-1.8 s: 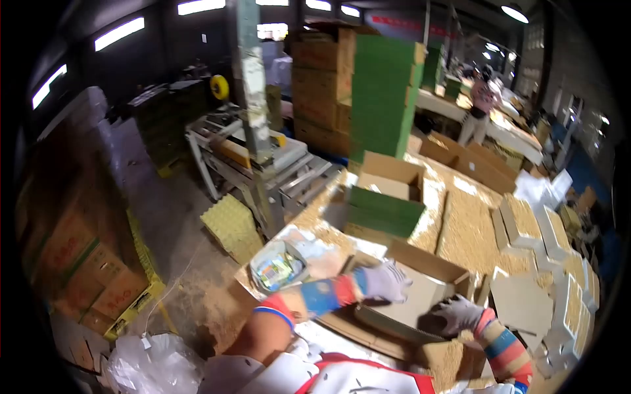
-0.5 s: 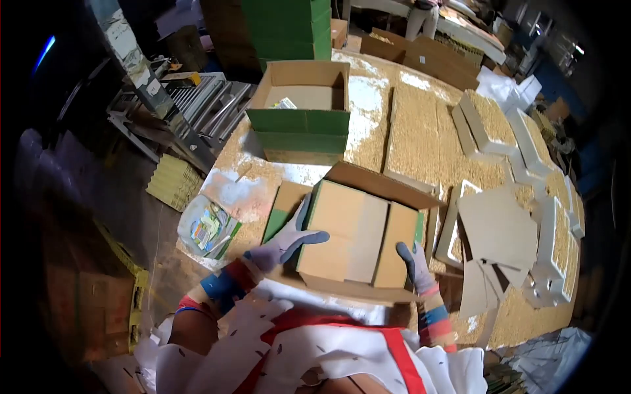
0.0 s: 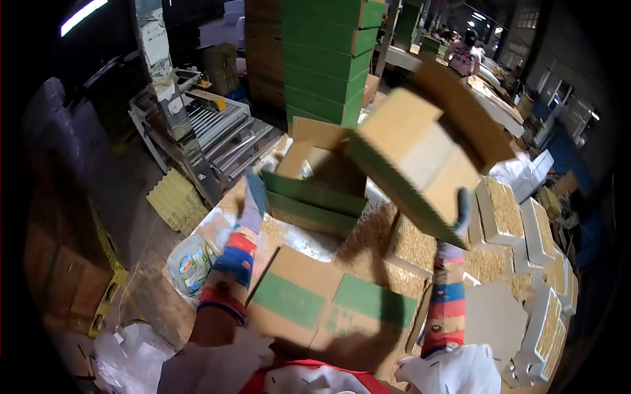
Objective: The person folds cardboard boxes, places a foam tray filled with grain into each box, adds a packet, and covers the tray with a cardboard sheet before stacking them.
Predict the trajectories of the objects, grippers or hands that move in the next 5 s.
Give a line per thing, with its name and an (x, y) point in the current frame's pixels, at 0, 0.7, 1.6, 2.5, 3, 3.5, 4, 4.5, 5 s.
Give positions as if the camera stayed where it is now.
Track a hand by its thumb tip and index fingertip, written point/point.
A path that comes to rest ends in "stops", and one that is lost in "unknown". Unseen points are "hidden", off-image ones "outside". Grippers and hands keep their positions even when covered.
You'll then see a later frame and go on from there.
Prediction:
green and brown cardboard box: (429, 158) (329, 146) stops
green and brown cardboard box: (330, 310) (334, 318) (318, 352) (317, 319) (330, 307) (338, 290) (339, 302) (333, 319) (339, 311)
white foam tray of grain: (501, 210) (501, 210) (501, 210) (501, 210) (501, 210) (502, 213) (494, 219) (456, 246) (339, 304)
grey cardboard sheet: (427, 158) (336, 142) stops
left hand: (245, 164)/(258, 157) (274, 355)/(290, 331) (275, 282)/(298, 249) (285, 289)/(283, 275) (285, 294)/(289, 262) (294, 291)/(281, 265) (297, 295)/(287, 271) (286, 292)/(287, 254) (289, 278)/(293, 266)
right hand: (451, 199)/(449, 189) (318, 356)/(329, 336) outside (347, 359)/(378, 329) (377, 365)/(391, 338) (488, 201)/(493, 192) (484, 225)/(487, 210) (449, 316)/(490, 278) (332, 363)/(332, 336)

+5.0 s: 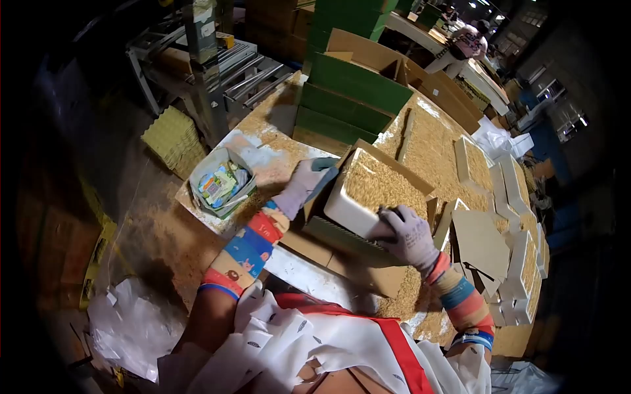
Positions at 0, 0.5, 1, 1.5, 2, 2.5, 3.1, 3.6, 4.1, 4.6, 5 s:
green and brown cardboard box: (370, 209) (369, 206) (369, 208) (369, 209) (376, 210) (371, 209) (423, 184) (439, 62) (374, 47) stops
green and brown cardboard box: (345, 260) (345, 260) (345, 260) (345, 260) (345, 260) (345, 260) (345, 260) (345, 260) (345, 260) (344, 264) (353, 235)
white foam tray of grain: (377, 195) (360, 202) (362, 214) (362, 214) hidden hidden hidden hidden hidden hidden hidden
grey cardboard sheet: (479, 241) (479, 241) (487, 246) (467, 172) (365, 217) (367, 210) (431, 195) (429, 48) hidden hidden hidden
small colourful packet: hidden (214, 182) (239, 145) (363, 197) hidden hidden hidden hidden hidden hidden hidden
left hand: (337, 169)/(336, 162) (230, 180)/(224, 175) (252, 146)/(253, 140) (341, 179)/(337, 161) (358, 221)/(366, 198) (336, 180)/(342, 174) (380, 158)/(374, 138) (312, 75)/(299, 71) (330, 193)/(335, 164) (329, 247)/(339, 232) (349, 165)/(351, 133)
right hand: (381, 244)/(383, 213) (355, 219)/(364, 186) (455, 215)/(475, 211) (472, 215)/(470, 203) (401, 248)/(389, 223) (422, 242)/(421, 230) (427, 231)/(424, 221) (445, 104)/(437, 98) (396, 162)/(404, 148) (386, 267)/(392, 243) (403, 257)/(411, 236)

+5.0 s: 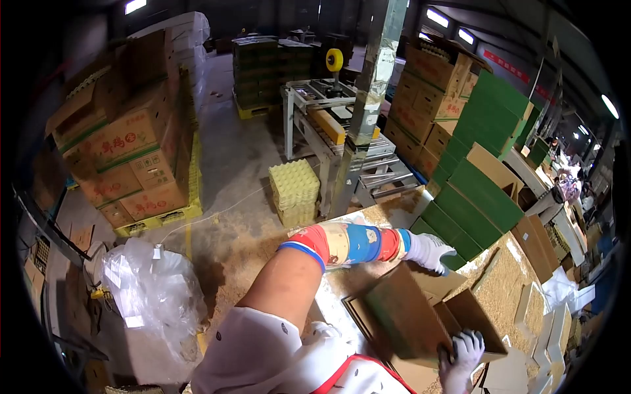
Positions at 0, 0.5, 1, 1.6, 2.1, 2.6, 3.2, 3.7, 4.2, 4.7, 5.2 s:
green and brown cardboard box: (424, 320) (439, 320) (429, 322) (432, 316) (436, 310) (430, 315) (438, 325) (438, 322) (433, 319) (434, 319) (442, 318)
white foam tray of grain: hidden hidden hidden hidden hidden hidden (459, 309) (433, 317) hidden hidden hidden
white foam tray of grain: (560, 330) (560, 330) (560, 330) (560, 330) (562, 329) (549, 293) (461, 306) (434, 315) (433, 321) stops
grey cardboard sheet: (508, 372) (508, 372) (508, 372) (508, 372) (508, 372) (508, 372) (508, 372) (508, 372) (511, 372) (495, 361) (435, 319)
small colourful packet: hidden hidden hidden hidden hidden hidden hidden (338, 241) (361, 229) (450, 342) hidden
left hand: (442, 272)/(451, 251) (422, 297)/(433, 258) (420, 288)/(412, 280) (436, 278)/(441, 260) (438, 275)/(446, 257) (436, 277)/(446, 263) (441, 271)/(442, 267) (357, 245)/(355, 239) (369, 231)/(366, 226) (433, 292)/(436, 272) (438, 281)/(441, 265)
right hand: (450, 347)/(464, 331) (448, 351)/(461, 332) (451, 348)/(461, 336) (510, 334)/(517, 322) (553, 327)/(567, 310) (534, 326)/(557, 300) (443, 340)/(454, 313) (431, 342)/(450, 318) (487, 357)/(507, 357) (475, 368)/(490, 358) (465, 336)/(460, 331)

